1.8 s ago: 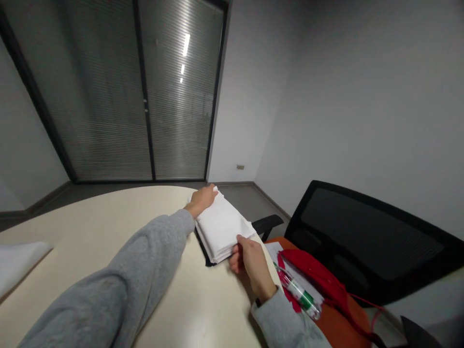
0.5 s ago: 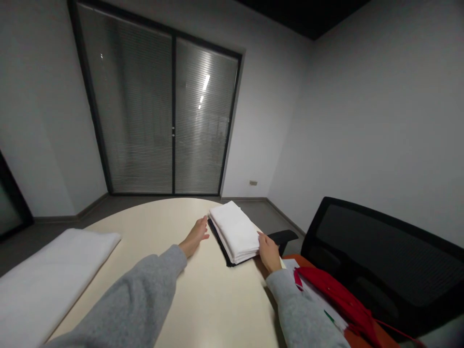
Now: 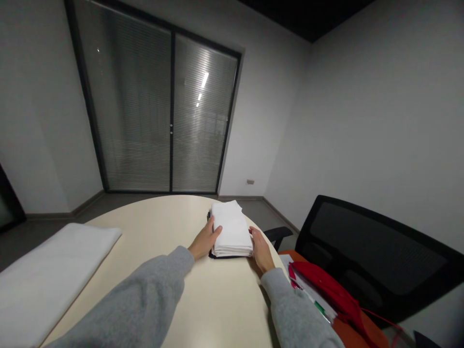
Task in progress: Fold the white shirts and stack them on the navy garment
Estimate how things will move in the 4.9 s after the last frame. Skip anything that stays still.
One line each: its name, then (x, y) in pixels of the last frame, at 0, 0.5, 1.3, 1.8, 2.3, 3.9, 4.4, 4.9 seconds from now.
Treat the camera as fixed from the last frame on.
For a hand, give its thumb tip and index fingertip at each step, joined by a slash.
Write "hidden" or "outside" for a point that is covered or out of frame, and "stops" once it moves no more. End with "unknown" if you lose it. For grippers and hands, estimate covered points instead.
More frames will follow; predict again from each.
white button-up shirt: (54, 276) (54, 276) (59, 267) (110, 251) (156, 304) (156, 304) (154, 302) (146, 310)
left hand: (221, 227)/(214, 217) (185, 232)/(184, 221) (34, 275)/(39, 277) (63, 233)/(71, 231) (134, 297)/(146, 261) (134, 302)/(141, 283) (135, 276)/(135, 274) unknown

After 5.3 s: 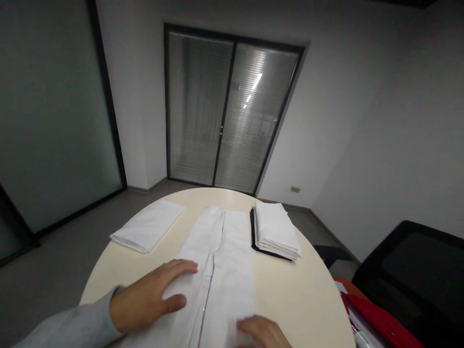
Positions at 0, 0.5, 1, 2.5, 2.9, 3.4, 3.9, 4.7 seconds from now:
white button-up shirt: (212, 276) (213, 269) (211, 257) (212, 269) (212, 269) (212, 269) (213, 245) hidden
left hand: (189, 300)/(197, 273) (221, 251)/(221, 234) unknown

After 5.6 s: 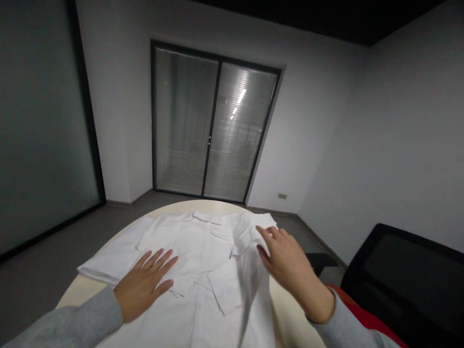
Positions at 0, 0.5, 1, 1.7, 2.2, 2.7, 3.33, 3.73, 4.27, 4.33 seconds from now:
white button-up shirt: (199, 280) (200, 275) (194, 274) (184, 274) (183, 281) (213, 279) (223, 293) (215, 304) (199, 286) (200, 286)
left hand: (171, 282)/(178, 261) (167, 282)/(177, 262) (168, 284)/(177, 262) (173, 272)/(174, 275) (198, 228)/(199, 230) (207, 285)/(207, 266) (202, 234)/(201, 241) (119, 177)/(119, 177) (168, 235)/(173, 237) (161, 227)/(163, 228)
right hand: (263, 251)/(257, 233) outside/(233, 344) unknown

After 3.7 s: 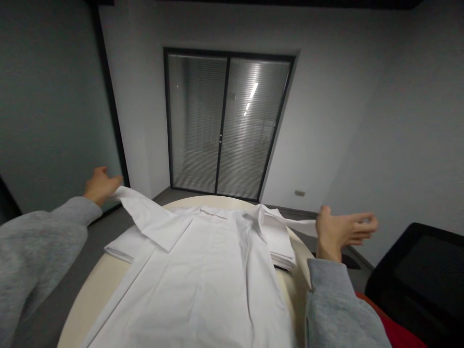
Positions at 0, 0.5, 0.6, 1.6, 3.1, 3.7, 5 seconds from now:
white button-up shirt: (202, 280) (202, 272) (203, 272) (202, 277) (206, 277) (207, 264) (205, 249)
left hand: (131, 172)/(132, 173) (175, 225)/(179, 227) (169, 217)/(171, 218) (191, 237)/(190, 227) (190, 237)/(190, 228) (222, 216)/(225, 211) unknown
right hand: (323, 204)/(359, 199) (240, 234)/(240, 227) (240, 235)/(240, 228) (238, 235)/(239, 230) (282, 227)/(284, 223) (221, 235)/(220, 229) (214, 247)/(213, 240)

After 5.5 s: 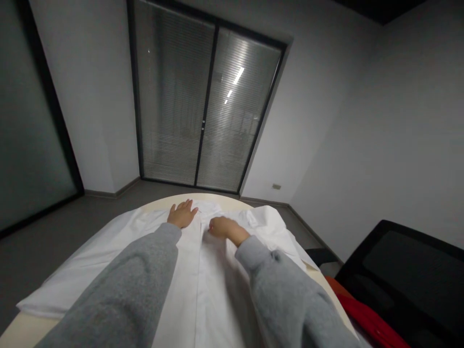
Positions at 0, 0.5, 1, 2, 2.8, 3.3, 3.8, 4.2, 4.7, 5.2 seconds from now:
white button-up shirt: (199, 278) (200, 264) (200, 268) (199, 273) (197, 278) stops
left hand: (195, 209)/(192, 201) (185, 210)/(189, 204) unknown

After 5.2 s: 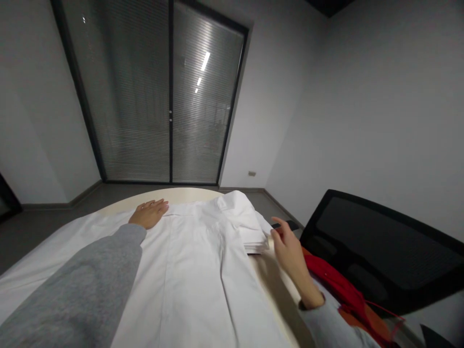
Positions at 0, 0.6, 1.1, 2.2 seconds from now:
white button-up shirt: (174, 273) (173, 272) (173, 267) (184, 251)
left hand: (165, 208)/(167, 202) (164, 208)/(167, 203) (164, 208)/(167, 204) (198, 223)/(197, 215)
right hand: (271, 234)/(269, 222) (271, 237)/(271, 222) (269, 193)/(267, 190) (194, 283)/(198, 277)

